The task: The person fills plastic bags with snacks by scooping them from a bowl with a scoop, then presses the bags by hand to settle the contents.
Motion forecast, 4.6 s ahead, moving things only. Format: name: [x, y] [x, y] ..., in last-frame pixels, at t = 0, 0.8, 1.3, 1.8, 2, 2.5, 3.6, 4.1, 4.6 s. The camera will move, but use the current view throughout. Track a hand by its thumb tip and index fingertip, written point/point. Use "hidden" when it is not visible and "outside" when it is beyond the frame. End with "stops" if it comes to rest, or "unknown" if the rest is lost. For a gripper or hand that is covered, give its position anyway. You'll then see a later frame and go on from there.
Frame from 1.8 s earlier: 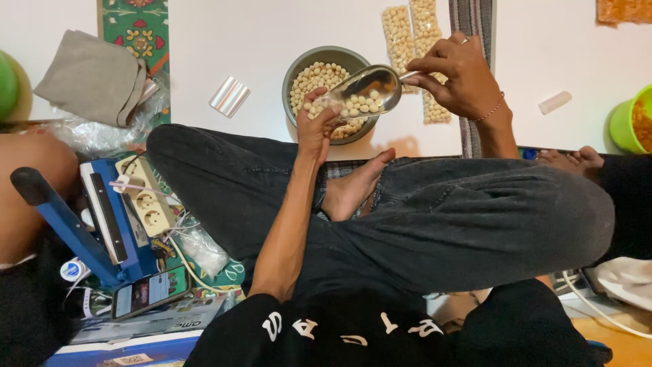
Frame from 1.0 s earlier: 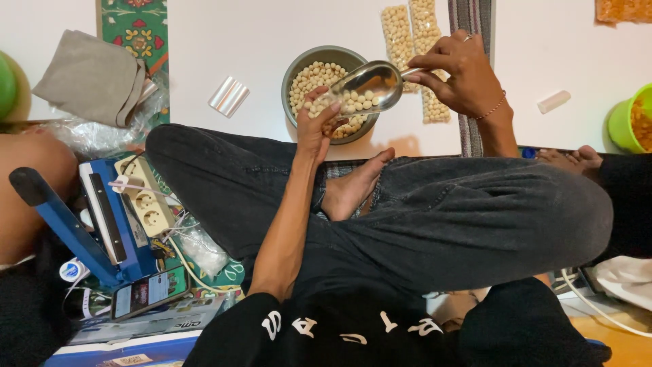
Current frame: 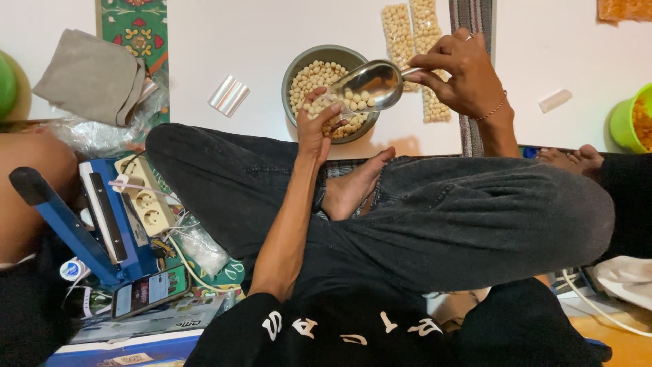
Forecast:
metal scoop: [373, 86] [373, 86] [375, 83] [377, 81] [378, 78] [380, 78] [381, 79] [385, 58] [356, 92]
left hand: [336, 107]/[325, 89] [336, 109]/[324, 89] [329, 107]/[326, 92] [326, 108]/[332, 96] [320, 108]/[328, 84] [322, 112]/[323, 88] [328, 108]/[328, 90] [317, 104]/[328, 90] [329, 106]/[325, 95]
right hand: [408, 79]/[413, 64] [410, 79]/[414, 64] [411, 76]/[416, 62] [415, 75]/[420, 59] [414, 72]/[421, 58] [418, 74]/[424, 59] [419, 75]/[425, 57] [420, 60]/[429, 47] [383, 97]/[386, 87]

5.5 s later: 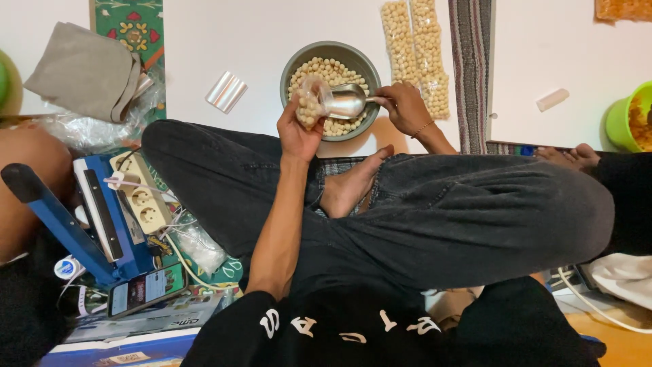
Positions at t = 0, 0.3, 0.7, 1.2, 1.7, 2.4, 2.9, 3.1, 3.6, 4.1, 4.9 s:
metal scoop: [347, 101] [357, 88] [375, 65] [373, 78] [373, 80] [376, 78] [378, 81] [379, 78] [375, 85] [377, 81] [373, 94]
left hand: [293, 96]/[303, 87] [287, 95]/[297, 86] [304, 104]/[298, 88] [323, 103]/[312, 87] [328, 108]/[314, 83] [327, 109]/[316, 82] [327, 108]/[314, 82] [327, 108]/[312, 82] [332, 111]/[317, 81] stops
right hand: [376, 99]/[375, 96] [388, 92]/[386, 87] [420, 66]/[417, 59] [421, 70]/[416, 62] [421, 71]/[417, 65] [423, 73]/[422, 62] [424, 72]/[422, 61] [427, 71]/[425, 60] [422, 77]/[420, 67] [424, 72]/[422, 62] [418, 83]/[418, 73]

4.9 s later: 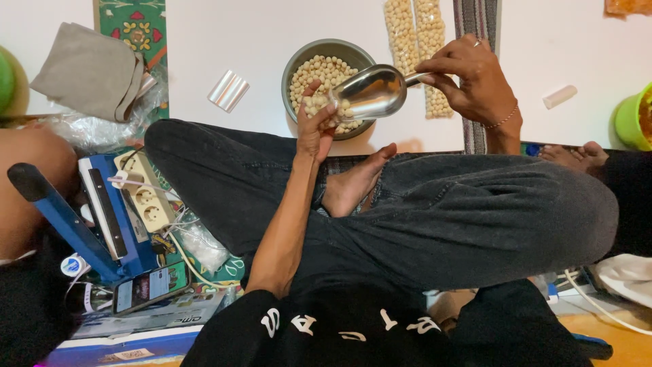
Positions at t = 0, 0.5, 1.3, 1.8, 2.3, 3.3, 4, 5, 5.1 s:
metal scoop: [374, 92] [378, 80] [383, 58] [351, 96] [330, 83] stops
small clear plastic bag of snacks: [322, 106] [323, 105] [328, 103] [332, 104] [344, 96] [355, 99] stops
left hand: [335, 110]/[318, 80] [324, 103]/[315, 80] [313, 105]/[315, 82] [313, 99]/[319, 82] [325, 101]/[327, 70] [355, 114]/[360, 93] [360, 115]/[358, 84] [341, 96]/[350, 90] [343, 98]/[354, 86]
right hand: [420, 81]/[419, 71] [428, 73]/[426, 61] [432, 56]/[434, 44] [375, 101]/[373, 93] [367, 92]/[368, 89] [370, 105]/[360, 74] [373, 101]/[354, 64] [374, 102]/[349, 54] [374, 105]/[349, 53]

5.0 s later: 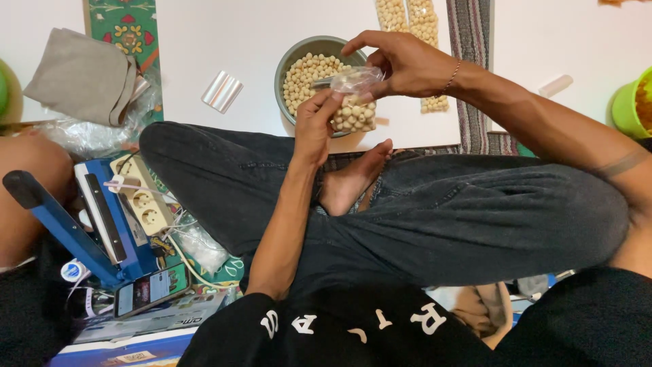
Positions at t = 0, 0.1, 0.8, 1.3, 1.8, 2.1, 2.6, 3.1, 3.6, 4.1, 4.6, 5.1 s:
left hand: [337, 96]/[347, 90] [339, 99]/[350, 86] [347, 108]/[350, 85] [340, 109]/[347, 91] [333, 99]/[340, 90] [330, 95]/[340, 86] [344, 98]/[348, 77] [347, 102]/[349, 92] [345, 98]/[349, 89] [342, 100]/[343, 87] [344, 103]/[347, 91] [353, 106]/[354, 90]
right hand: [371, 102]/[344, 54] [371, 105]/[345, 54] [371, 83]/[349, 39] [366, 85]/[348, 43] [368, 85]/[348, 45] [364, 85]/[346, 45] [364, 89]/[344, 45] [369, 88]/[346, 45] [364, 84]/[348, 44] [363, 101]/[340, 51] [361, 90]/[342, 54] [361, 85]/[341, 51]

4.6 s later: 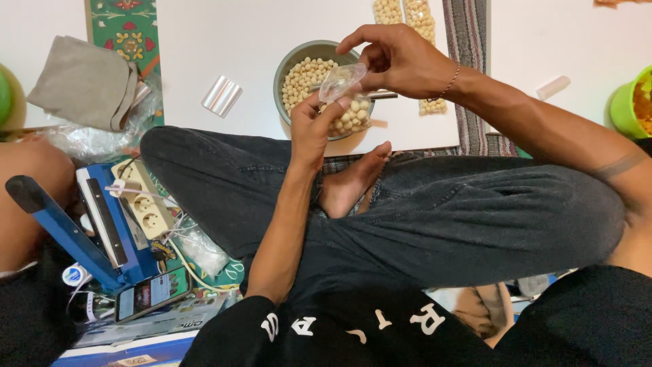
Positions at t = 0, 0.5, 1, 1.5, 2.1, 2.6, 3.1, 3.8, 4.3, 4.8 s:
small clear plastic bag of snacks: [346, 99] [347, 96] [343, 96] [346, 95] [346, 95] [347, 94] [348, 94] [348, 95] [351, 97] [336, 87]
left hand: [343, 103]/[345, 92] [352, 106]/[353, 90] [350, 109]/[347, 89] [328, 102]/[340, 89] [333, 107]/[342, 89] [339, 110]/[341, 93] [338, 104]/[344, 85] [345, 109]/[343, 94] [350, 105]/[345, 89] [331, 110]/[321, 78]
right hand: [359, 91]/[340, 55] [360, 86]/[339, 52] [357, 88]/[339, 51] [355, 78]/[339, 43] [358, 83]/[339, 46] [358, 87]/[336, 49] [360, 94]/[337, 47] [358, 88]/[337, 42] [360, 85]/[341, 41] [354, 77]/[342, 37]

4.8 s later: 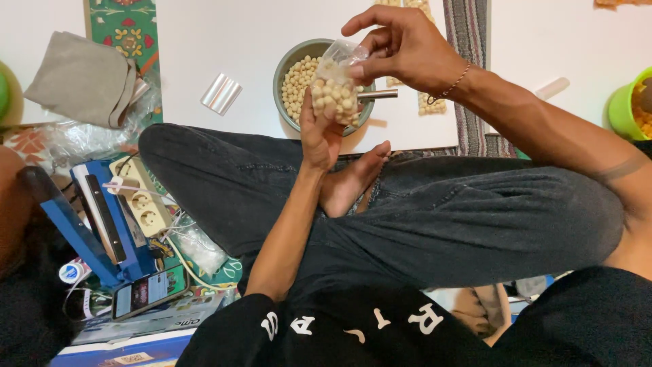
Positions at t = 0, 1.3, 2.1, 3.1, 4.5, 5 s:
metal scoop: [367, 95] [367, 95] [356, 91] [358, 80] [362, 88] [364, 92]
small clear plastic bag of snacks: [337, 86] [347, 107] [302, 119] [302, 119] [313, 125] [313, 126]
left hand: [333, 108]/[323, 76] [332, 104]/[336, 80] [285, 117]/[291, 101] [288, 117]/[291, 100] [312, 126]/[309, 101] [314, 125]/[315, 103]
right hand: [356, 75]/[344, 36] [363, 75]/[351, 69] [387, 82]/[387, 77] [393, 72]/[387, 72] [415, 65]/[416, 58] [414, 69]/[418, 57]

